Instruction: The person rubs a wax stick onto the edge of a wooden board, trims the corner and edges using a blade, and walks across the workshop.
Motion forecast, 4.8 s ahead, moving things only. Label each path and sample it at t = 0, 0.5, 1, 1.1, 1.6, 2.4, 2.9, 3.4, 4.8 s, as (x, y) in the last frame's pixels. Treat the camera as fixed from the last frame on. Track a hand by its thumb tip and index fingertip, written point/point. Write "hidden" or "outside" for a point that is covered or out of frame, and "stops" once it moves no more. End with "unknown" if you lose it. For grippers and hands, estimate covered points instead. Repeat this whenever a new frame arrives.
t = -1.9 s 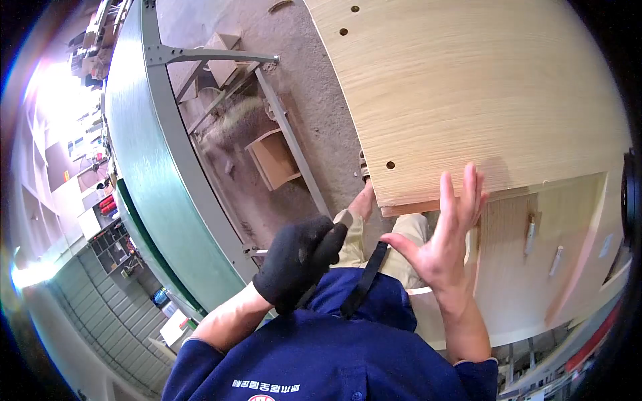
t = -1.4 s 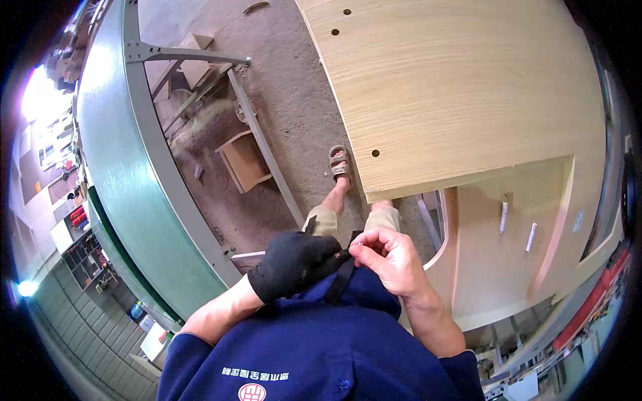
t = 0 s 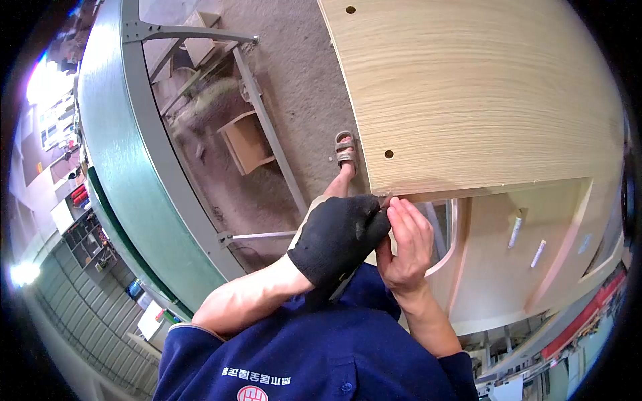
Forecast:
black utility knife: (382, 206) (342, 276) (332, 286) (340, 284) (334, 283) (337, 282) (334, 282) (343, 286) (327, 282)
left hand: (385, 217)/(375, 212) (375, 217)/(367, 213) (366, 227)/(354, 228) (377, 227)/(364, 224) (369, 214)/(359, 214) (372, 215)/(359, 213) (371, 216)/(360, 215) (379, 216)/(372, 207) (365, 212)/(351, 213)
right hand: (389, 230)/(391, 207) (380, 229)/(382, 205) (370, 240)/(373, 216) (380, 238)/(384, 214) (372, 233)/(373, 207) (375, 231)/(375, 207) (373, 231)/(374, 207) (385, 230)/(389, 205) (367, 231)/(371, 206)

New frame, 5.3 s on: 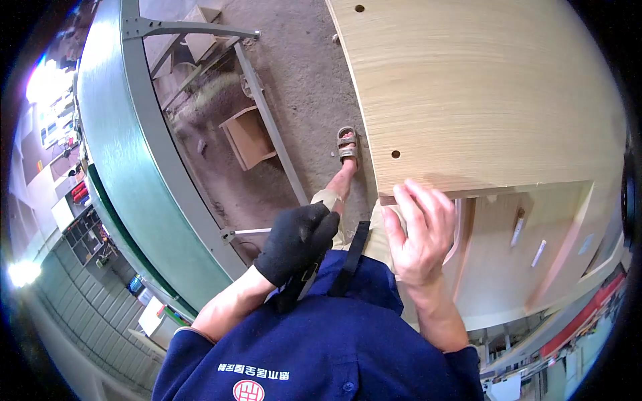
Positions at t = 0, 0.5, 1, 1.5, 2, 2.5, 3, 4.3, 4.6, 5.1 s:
black utility knife: (309, 279) (301, 276) (321, 229) (279, 288) (273, 285) (316, 273) (331, 294) (294, 291) (301, 285) (295, 247)
white wax stick: (517, 231) (517, 231) (517, 231) (517, 231) (517, 231) (517, 231) (517, 231) (517, 231) (516, 226) (495, 245)
left hand: (338, 216)/(328, 230) (328, 223)/(322, 233) (324, 235)/(318, 241) (297, 238)/(298, 243) (287, 237)/(290, 241) (314, 281)/(309, 280) (326, 308)/(325, 297) (296, 293)/(287, 289) (308, 288)/(303, 285) (301, 242)/(310, 246)
right hand: (383, 214)/(394, 189) (381, 235)/(388, 225) (372, 190)/(388, 187) (375, 196)/(387, 184) (376, 198)/(388, 183) (335, 271)/(334, 259) (342, 303)/(341, 295) (469, 289)/(473, 279) (517, 235)/(538, 231) (542, 257)/(549, 256)

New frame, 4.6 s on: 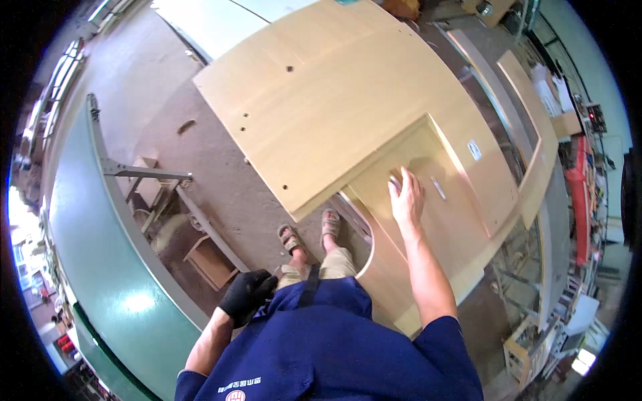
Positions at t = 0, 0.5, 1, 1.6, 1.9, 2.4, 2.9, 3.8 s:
black utility knife: (269, 284) (262, 279) (249, 266) (209, 259) (184, 234) (159, 186) (146, 157) (178, 101)
white wax stick: (395, 183) (390, 203) (384, 224) (293, 193) (272, 69) (288, 62) (183, 76) hidden
white wax stick: (439, 188) (436, 182) (391, 207) (298, 196) (275, 72) (241, 62) (196, 53) hidden
small dark wax block: (289, 68) (289, 68) (289, 68) (289, 68) (274, 63) (241, 54) (195, 45) hidden
left hand: (273, 280)/(271, 287) (264, 271)/(272, 276) (257, 271)/(258, 271) (216, 267)/(217, 268) (191, 244)/(191, 246) (164, 195)/(166, 200) (149, 163)/(150, 166) (178, 114)/(173, 118)
right hand: (394, 184)/(403, 169) (437, 184)/(443, 179) (387, 210)/(384, 212) (269, 197)/(279, 199) (259, 74)/(271, 75) (284, 59)/(288, 56) (176, 44)/(183, 38) (195, 162)/(204, 165)

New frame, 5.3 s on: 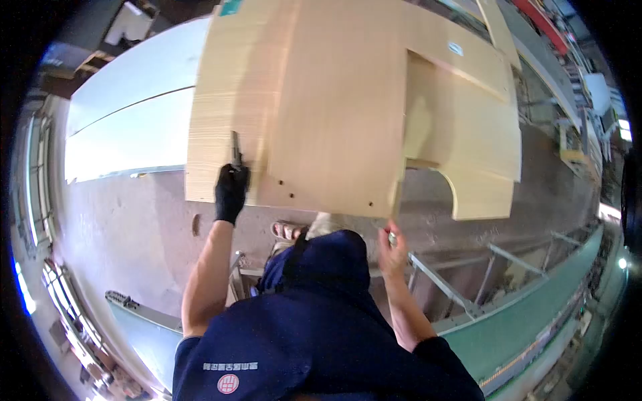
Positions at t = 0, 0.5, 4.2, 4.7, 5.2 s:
white wax stick: (391, 239) (336, 228) (49, 94) hidden hidden
left hand: (244, 168)/(240, 174) (223, 188)/(211, 183) (39, 134)/(41, 136) unknown
right hand: (382, 232)/(386, 228) (319, 209)/(322, 213) (48, 97)/(49, 96) unknown

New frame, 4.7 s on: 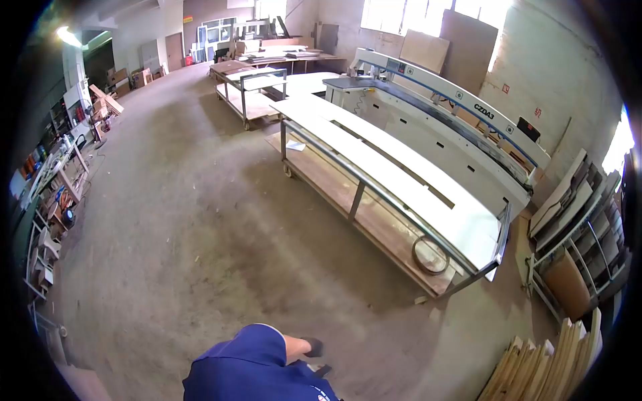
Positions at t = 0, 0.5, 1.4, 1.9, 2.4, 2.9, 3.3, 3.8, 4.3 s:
white wax stick: hidden hidden hidden (542, 212) (525, 175) hidden hidden hidden hidden

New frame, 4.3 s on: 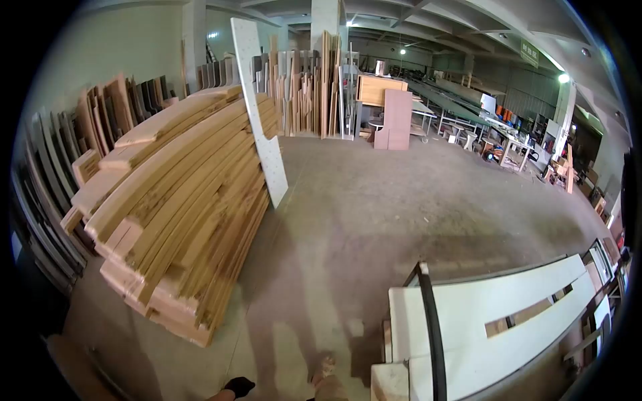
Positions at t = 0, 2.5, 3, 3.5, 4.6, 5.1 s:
left hand: (255, 386)/(250, 385) (416, 138)/(413, 141) (429, 135)/(426, 137) (442, 124)/(440, 126) (436, 107)/(436, 109) (431, 105)/(430, 106)
right hand: (345, 397)/(346, 398) (448, 150)/(447, 152) (453, 145)/(452, 147) (459, 135)/(459, 137) (442, 110)/(443, 112) (434, 103)/(434, 104)

